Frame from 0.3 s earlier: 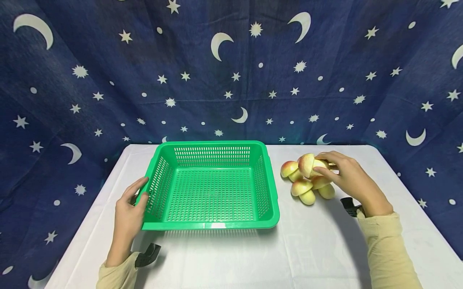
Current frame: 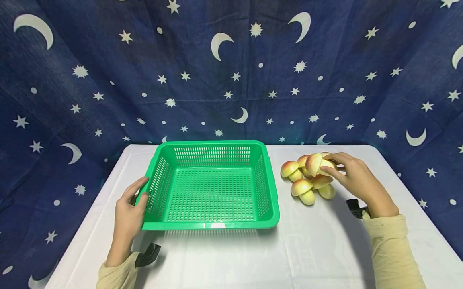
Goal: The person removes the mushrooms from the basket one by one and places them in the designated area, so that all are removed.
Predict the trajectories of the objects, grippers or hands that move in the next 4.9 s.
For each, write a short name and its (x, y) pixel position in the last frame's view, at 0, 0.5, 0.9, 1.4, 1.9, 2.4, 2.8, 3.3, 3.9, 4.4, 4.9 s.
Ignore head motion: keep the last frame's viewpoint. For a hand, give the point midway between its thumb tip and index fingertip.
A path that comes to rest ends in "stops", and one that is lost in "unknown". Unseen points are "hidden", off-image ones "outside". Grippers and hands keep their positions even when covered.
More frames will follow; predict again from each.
yellow toy mushroom with reddish cap: (318, 165) (330, 164) (335, 166) (340, 169) (343, 172) (340, 177) (341, 180) stops
right hand: (324, 164) (337, 162) (343, 164) (347, 168) (350, 172) (348, 176) (348, 180) (352, 181) (351, 175) (349, 171) (341, 165)

